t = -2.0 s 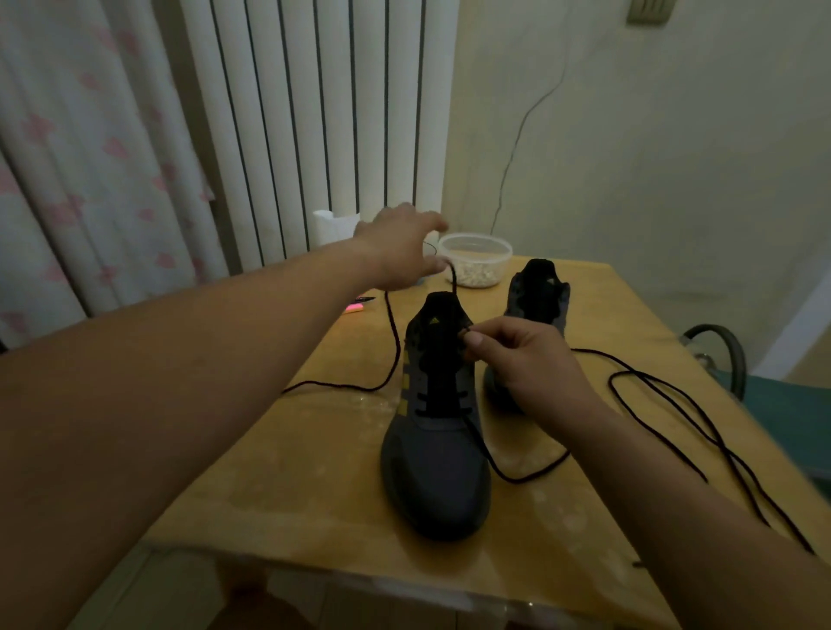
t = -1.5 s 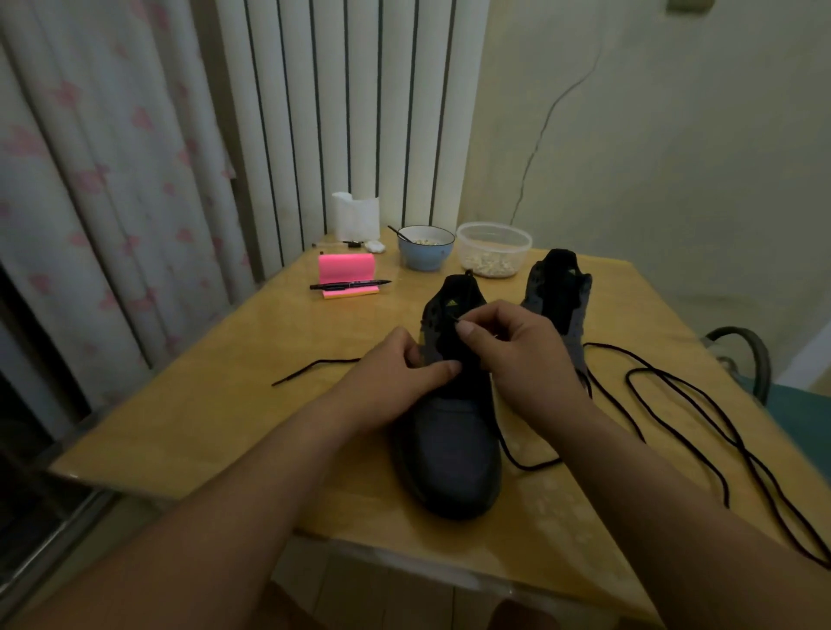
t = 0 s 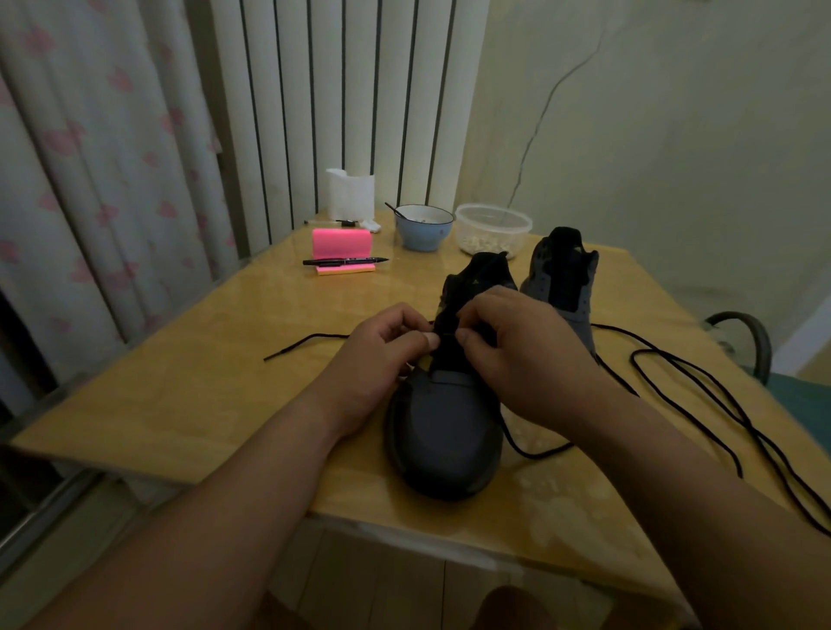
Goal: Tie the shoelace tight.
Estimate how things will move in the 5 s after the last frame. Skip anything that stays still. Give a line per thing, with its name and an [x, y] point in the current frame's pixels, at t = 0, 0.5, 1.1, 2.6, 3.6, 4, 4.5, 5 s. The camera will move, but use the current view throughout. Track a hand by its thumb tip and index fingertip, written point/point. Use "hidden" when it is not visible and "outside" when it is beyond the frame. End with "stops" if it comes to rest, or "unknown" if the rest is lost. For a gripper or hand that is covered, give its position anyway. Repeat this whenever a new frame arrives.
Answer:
black shoelace: [449, 348] [461, 353] [465, 352] [448, 344] [390, 119] [405, 203] [385, 247] [424, 292]
left hand: [433, 339]/[433, 343] [420, 308]/[433, 304] [485, 263]/[452, 272] [432, 330]/[433, 350] [379, 115]/[365, 142] [403, 185]/[391, 230] [397, 234]/[379, 274] [440, 145]/[472, 179]
right hand: [460, 326]/[460, 330] [535, 283]/[516, 290] [532, 290]/[523, 303] [460, 322]/[457, 331] outside [643, 21]/[621, 32] [627, 101]/[615, 111] [429, 163]/[417, 169]

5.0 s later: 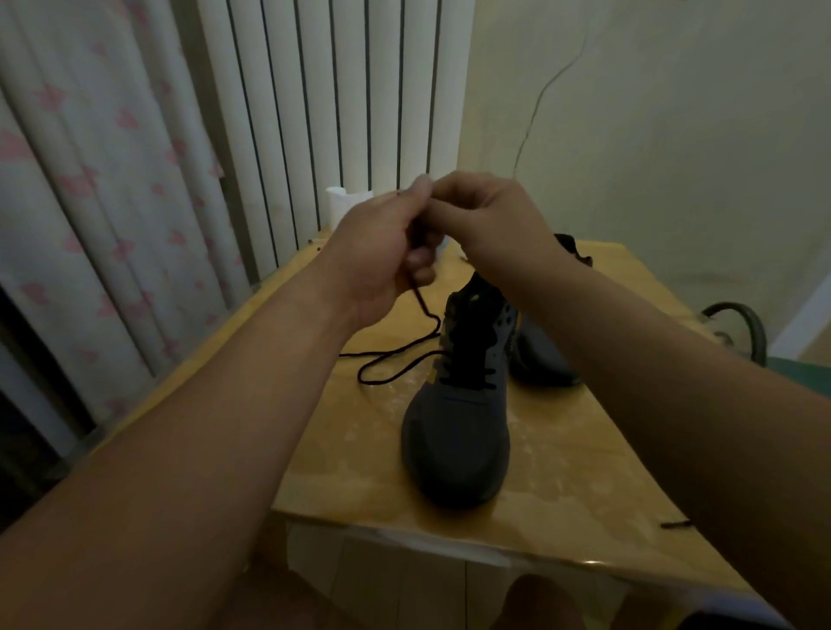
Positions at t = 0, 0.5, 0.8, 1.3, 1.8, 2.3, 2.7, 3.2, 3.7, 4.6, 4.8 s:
black shoelace: [428, 318] [445, 354] [444, 359] [446, 358] [448, 350] [456, 356] [472, 367] [499, 343] [478, 354] [513, 342] [494, 351]
left hand: [433, 186]/[465, 213] [424, 314]/[440, 317] [425, 351]/[429, 355] [434, 346]/[430, 353] [444, 340]/[441, 339] [463, 387]/[413, 306] [459, 384]/[408, 311] [457, 379]/[404, 311] [459, 381]/[405, 312] [456, 376]/[405, 312] [455, 371]/[418, 327]
right hand: [425, 202]/[414, 207] [459, 337]/[452, 340] [457, 346]/[450, 341] [456, 347]/[449, 339] [449, 343]/[444, 342] [510, 309]/[498, 313] [497, 334]/[515, 357] [608, 266]/[620, 291] [513, 309]/[503, 328] [633, 286]/[662, 326] [558, 382]/[582, 413]

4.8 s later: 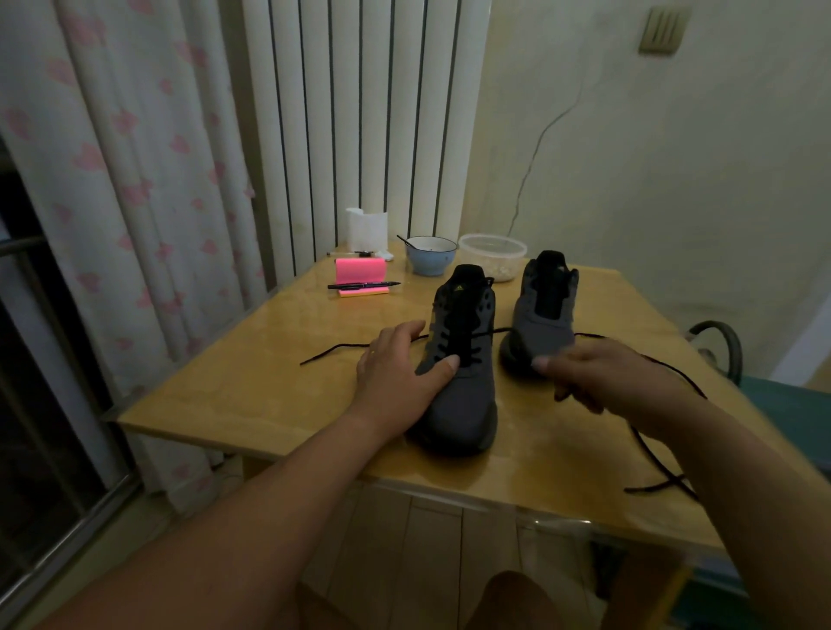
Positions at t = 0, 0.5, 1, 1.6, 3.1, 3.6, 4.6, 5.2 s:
black shoelace: [483, 335] [463, 343] [485, 353] [474, 334] [468, 376] [483, 387] [478, 388] [477, 382]
left hand: [449, 352]/[420, 316] [423, 341]/[428, 333] [446, 322]/[434, 304] [462, 272]/[467, 296] [418, 323]/[428, 302] [465, 324]/[473, 323] [450, 314]/[474, 327] [475, 324]/[474, 331]
right hand: [537, 362]/[558, 390] [487, 331]/[489, 345] [492, 298]/[489, 281] [482, 224]/[471, 220] [526, 316]/[510, 327] [490, 333]/[486, 353] [479, 330]/[480, 352] [476, 295]/[479, 336]

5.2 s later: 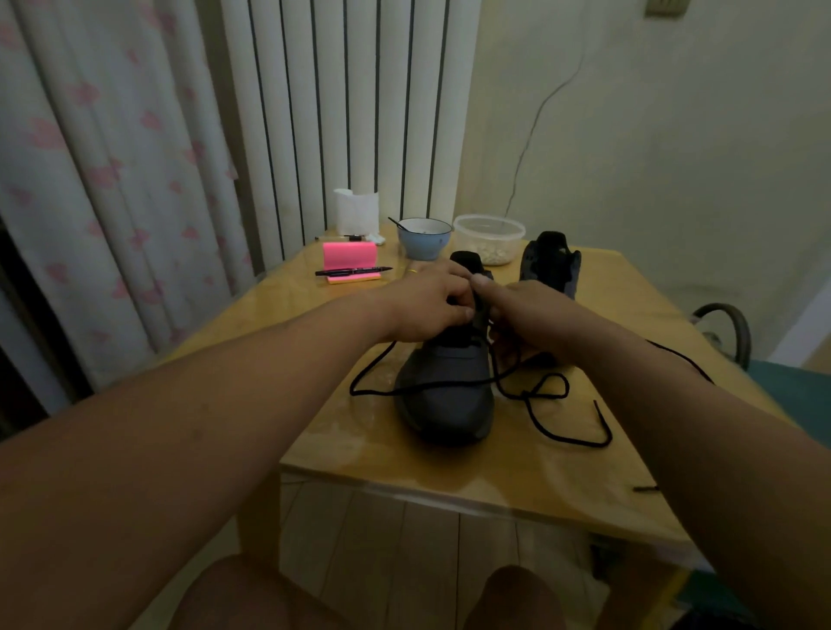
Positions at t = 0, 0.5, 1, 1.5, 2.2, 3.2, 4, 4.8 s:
gray sneaker with yellow stripes: [448, 356] [436, 355] [434, 353] [436, 353] [417, 346] [456, 372] stops
black shoelace: [475, 374] [455, 359] [450, 345] [441, 326] [431, 328] [451, 331] [475, 305] [499, 345]
left hand: [472, 312]/[471, 319] [438, 265]/[445, 273] [446, 300]/[411, 315] [443, 247]/[422, 254] [435, 275]/[399, 274] [355, 208]/[342, 236] [430, 234]/[423, 260] [456, 261]/[441, 286]
right hand: [474, 281]/[477, 325] [473, 296]/[481, 323] [474, 295]/[475, 317] [475, 299]/[474, 316] [464, 299]/[469, 315] [471, 289]/[495, 307] [533, 274]/[540, 293] [532, 338]/[550, 354]

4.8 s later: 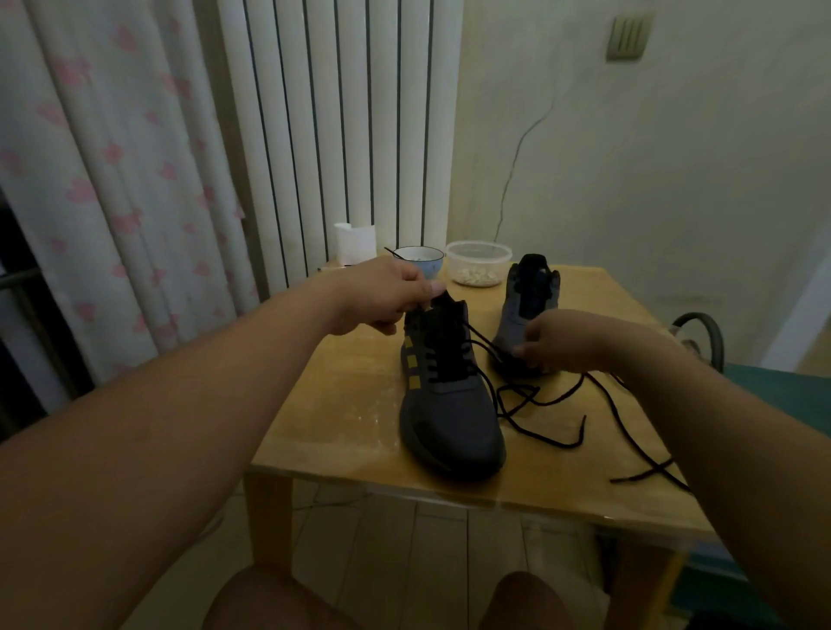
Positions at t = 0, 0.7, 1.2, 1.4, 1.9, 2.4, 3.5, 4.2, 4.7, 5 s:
gray sneaker with yellow stripes: [448, 386] [448, 386] [449, 387] [421, 355] [439, 372] [436, 375] [438, 378] [446, 375] stops
black shoelace: [483, 357] [483, 360] [485, 370] [478, 366] [458, 356] [466, 358] [460, 353] [470, 355] [464, 351] [463, 353]
left hand: [441, 285]/[429, 308] [444, 244]/[441, 272] [444, 298]/[437, 302] [449, 266]/[446, 271] [443, 296]/[452, 297] [437, 282]/[450, 283] [433, 283]/[440, 288] [444, 284]/[442, 296] [447, 286]/[446, 299] [450, 288]/[445, 299]
right hand: [514, 350]/[531, 364] [472, 272]/[463, 285] [471, 277]/[464, 288] [473, 274]/[468, 287] [460, 280]/[458, 291] [471, 280]/[460, 287] [457, 320]/[455, 326] [453, 321]/[457, 323] [459, 324]/[448, 330] [457, 327]/[454, 331]

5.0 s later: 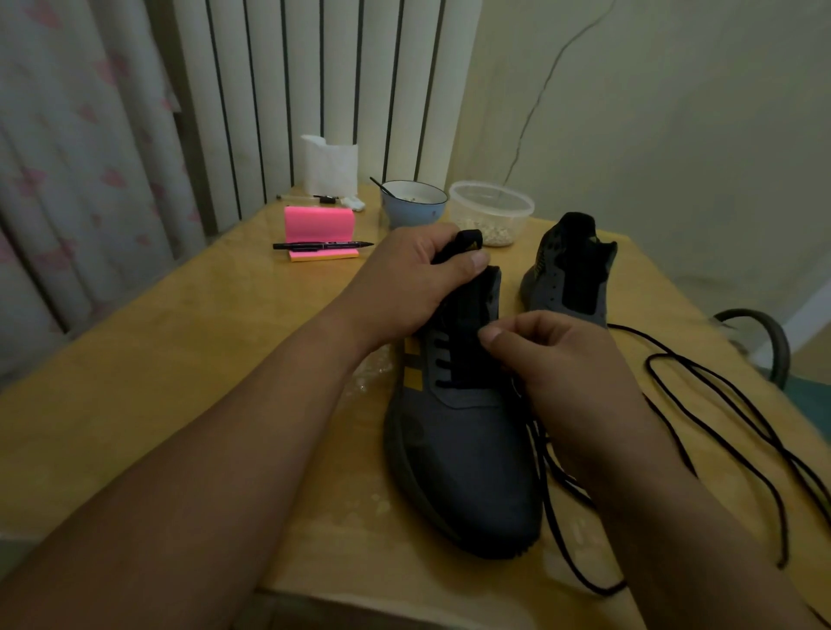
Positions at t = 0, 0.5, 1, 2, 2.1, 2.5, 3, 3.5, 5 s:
black shoelace: [493, 370] [479, 365] [471, 356] [487, 340] [480, 334] [459, 340] [457, 341] [461, 341] [434, 383]
left hand: [479, 259]/[471, 277] [479, 256]/[471, 266] [441, 333]/[449, 314] [387, 286]/[376, 332] [341, 263]/[334, 299] [352, 297]/[328, 318] [286, 326]/[278, 345] [272, 317]/[260, 333] [423, 292]/[422, 245]
right hand: [488, 326]/[482, 333] [466, 325]/[454, 332] [474, 330]/[456, 337] [547, 280]/[530, 267] [544, 281]/[528, 267] [489, 345]/[495, 364] [540, 349]/[528, 366] [544, 328]/[532, 357] [473, 288]/[464, 289]

